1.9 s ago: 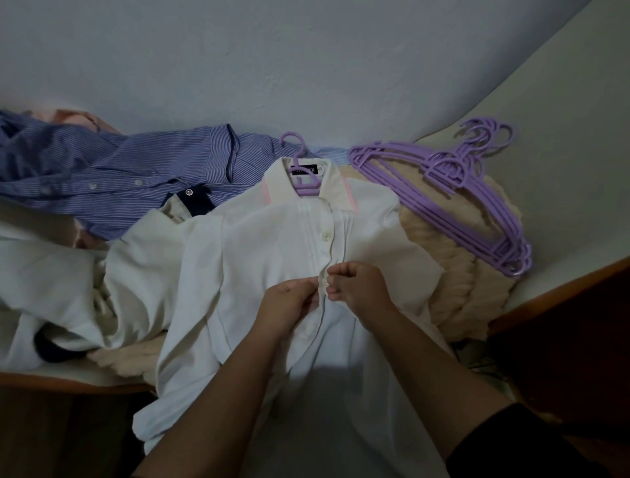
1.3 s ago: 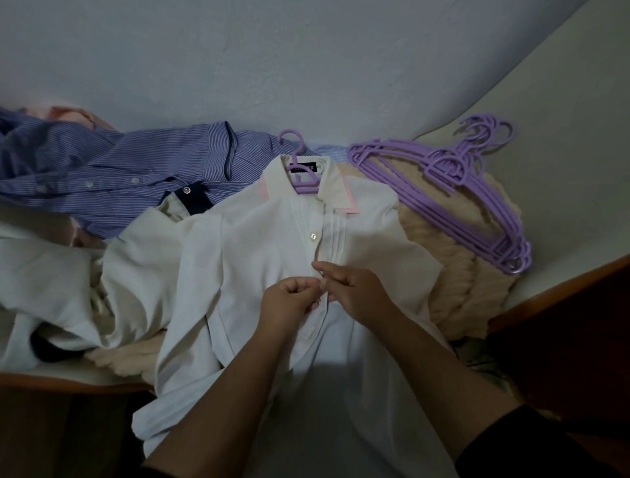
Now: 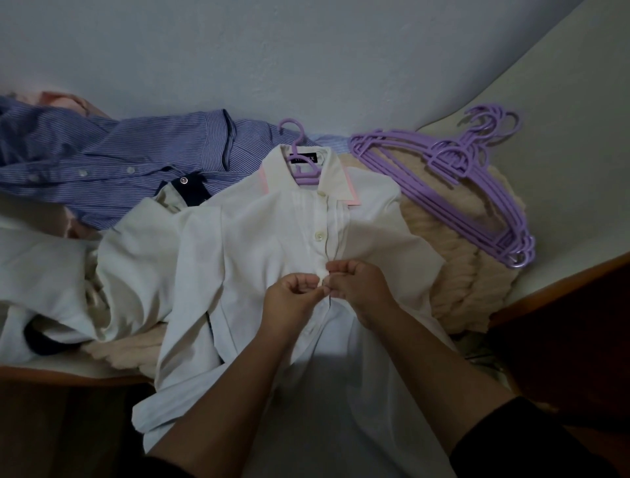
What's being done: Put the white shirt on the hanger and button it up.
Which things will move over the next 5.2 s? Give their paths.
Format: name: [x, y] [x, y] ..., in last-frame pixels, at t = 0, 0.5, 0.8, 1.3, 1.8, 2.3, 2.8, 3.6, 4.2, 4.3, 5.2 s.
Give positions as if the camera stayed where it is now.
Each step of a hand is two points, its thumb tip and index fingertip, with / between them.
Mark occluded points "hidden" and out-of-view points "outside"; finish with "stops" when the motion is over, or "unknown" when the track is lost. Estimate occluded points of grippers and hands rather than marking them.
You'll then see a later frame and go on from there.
white shirt with pink collar trim: [315, 306] [314, 307] [315, 309] [314, 308] [314, 302] [317, 296] [326, 305] [321, 304] [326, 307] stops
left hand: [327, 290]/[319, 284] [323, 285]/[320, 283] [328, 295]/[320, 286] [322, 284]/[325, 290] [325, 263]/[323, 270] [314, 254]/[316, 245] [324, 283]/[317, 272] [312, 274]/[307, 252] [325, 279]/[314, 254] [330, 277]/[313, 255] [335, 283]/[321, 260]
right hand: [329, 281]/[325, 269] [330, 279]/[330, 270] [333, 281]/[320, 275] [327, 277]/[326, 269] [327, 258]/[328, 251] [342, 253]/[341, 242] [359, 274]/[350, 267] [337, 273]/[333, 259] [342, 272]/[344, 256] [341, 270]/[347, 254] [337, 267]/[341, 233]

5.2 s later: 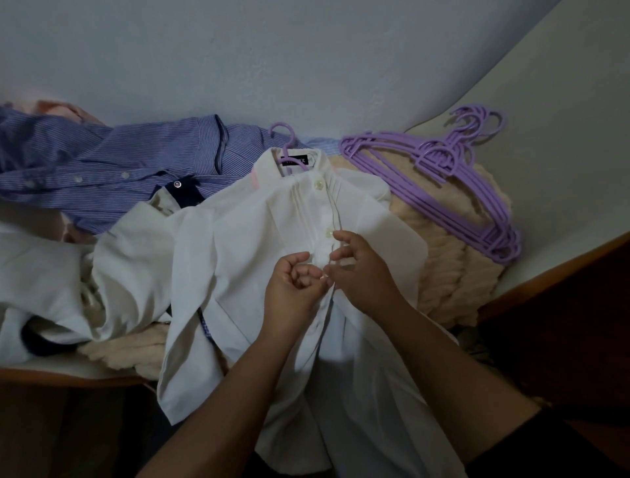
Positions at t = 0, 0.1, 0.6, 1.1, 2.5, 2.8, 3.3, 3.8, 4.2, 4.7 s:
white shirt with pink collar trim: [319, 304] [319, 304] [319, 303] [319, 302] [317, 298] [318, 292] [326, 293] [314, 274] [318, 273] [317, 269]
left hand: [326, 280]/[311, 258] [325, 280]/[313, 258] [327, 283]/[314, 262] [328, 285]/[315, 265] [320, 264]/[319, 263] [308, 281]/[307, 250] [332, 318]/[325, 302] [307, 257]/[307, 239] [308, 261]/[308, 271] [318, 274]/[308, 284]
right hand: [327, 265]/[330, 232] [327, 267]/[330, 246] [323, 278]/[325, 269] [330, 271]/[328, 267] [341, 264]/[337, 258] [346, 255]/[343, 250] [357, 305]/[349, 296] [339, 255]/[329, 245] [332, 273]/[332, 274] [338, 277]/[337, 281]

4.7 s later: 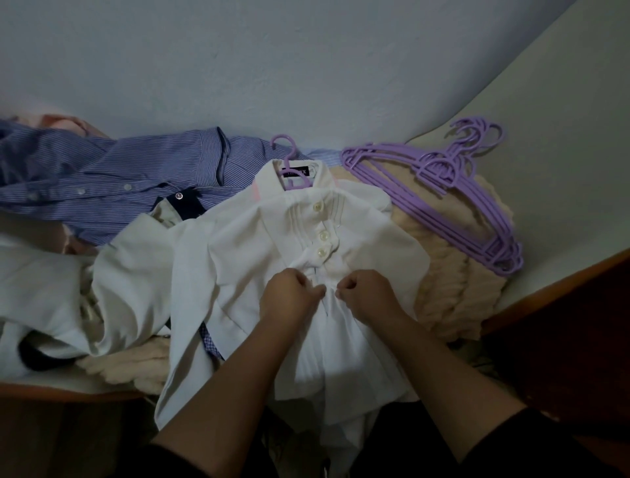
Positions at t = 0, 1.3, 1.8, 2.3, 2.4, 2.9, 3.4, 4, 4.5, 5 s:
white shirt with pink collar trim: [318, 281] [308, 277] [309, 273] [308, 276] [309, 278] [309, 286] [313, 290] [304, 271] stops
left hand: [318, 286]/[309, 296] [315, 287]/[329, 283] [331, 294]/[325, 289] [330, 308]/[321, 294] [330, 308]/[322, 295] [321, 299]/[324, 298] [320, 307]/[319, 292] [288, 191]/[289, 187] [293, 205]/[272, 166] [272, 196]/[269, 158]
right hand: [339, 289]/[338, 293] [334, 283]/[329, 279] [330, 283]/[324, 276] [331, 288]/[326, 283] [331, 286]/[326, 282] [331, 305]/[325, 287] [336, 296]/[329, 281] [330, 194]/[327, 182] [309, 193]/[307, 174] [313, 192]/[307, 167]

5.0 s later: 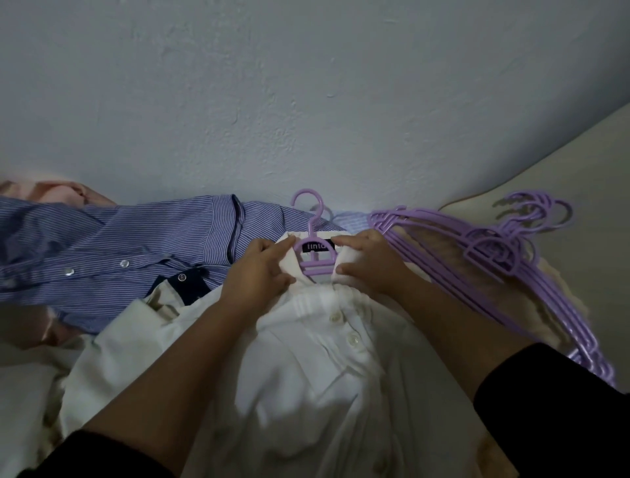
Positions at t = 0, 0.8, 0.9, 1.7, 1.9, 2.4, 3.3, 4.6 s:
white shirt with pink collar trim: [325, 370] hidden hidden hidden hidden hidden hidden outside
purple plastic hanger: [315, 250] [364, 60] hidden hidden hidden hidden hidden hidden
left hand: [292, 276]/[289, 231] [253, 111]/outside [226, 3]/outside unknown
right hand: [339, 271]/[333, 239] [429, 137]/outside unknown

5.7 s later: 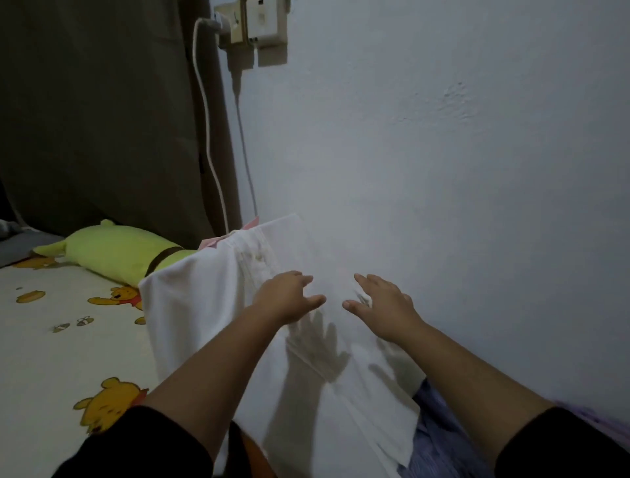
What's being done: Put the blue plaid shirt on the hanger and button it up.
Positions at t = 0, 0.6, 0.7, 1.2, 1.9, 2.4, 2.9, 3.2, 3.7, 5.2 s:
left hand: [325, 294]/[309, 273] [445, 409]/[429, 382] [446, 427]/[436, 402] [455, 462]/[450, 464] outside/[495, 462] outside outside/[475, 451] [447, 417]/[431, 423] [447, 427]/[436, 441] [626, 464]/[604, 433]
right hand: [344, 298]/[357, 269] [464, 411]/[475, 384] [467, 430]/[475, 403] outside outside outside outside outside/[525, 477] [505, 448]/[500, 470] outside

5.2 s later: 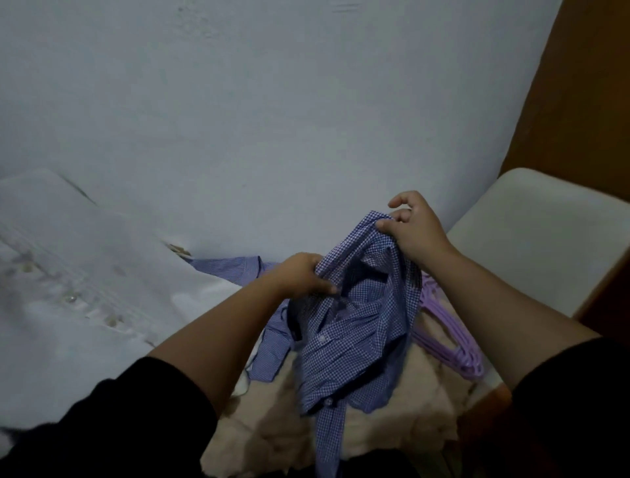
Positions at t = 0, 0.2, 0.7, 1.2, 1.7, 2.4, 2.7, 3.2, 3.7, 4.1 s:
blue plaid shirt: [356, 320] [361, 322] [335, 308] [334, 318] [341, 342] [358, 306] [360, 218] [314, 218] [307, 278] [310, 311]
left hand: [337, 290]/[332, 277] [325, 271]/[318, 270] [308, 257]/[300, 242] [311, 233]/[307, 228] [317, 218]/[328, 219] [349, 160]/[346, 169] [361, 25]/[370, 20] [291, 77]/[312, 75] [244, 168]/[267, 180] [233, 222]/[258, 213]
right hand: [376, 222]/[388, 208] [390, 224]/[404, 211] [410, 206]/[402, 202] [396, 218]/[378, 222] [313, 246]/[331, 222] [388, 170]/[357, 172] [377, 84]/[376, 76] [408, 91]/[364, 109] [399, 166]/[364, 189] [389, 241]/[363, 232]

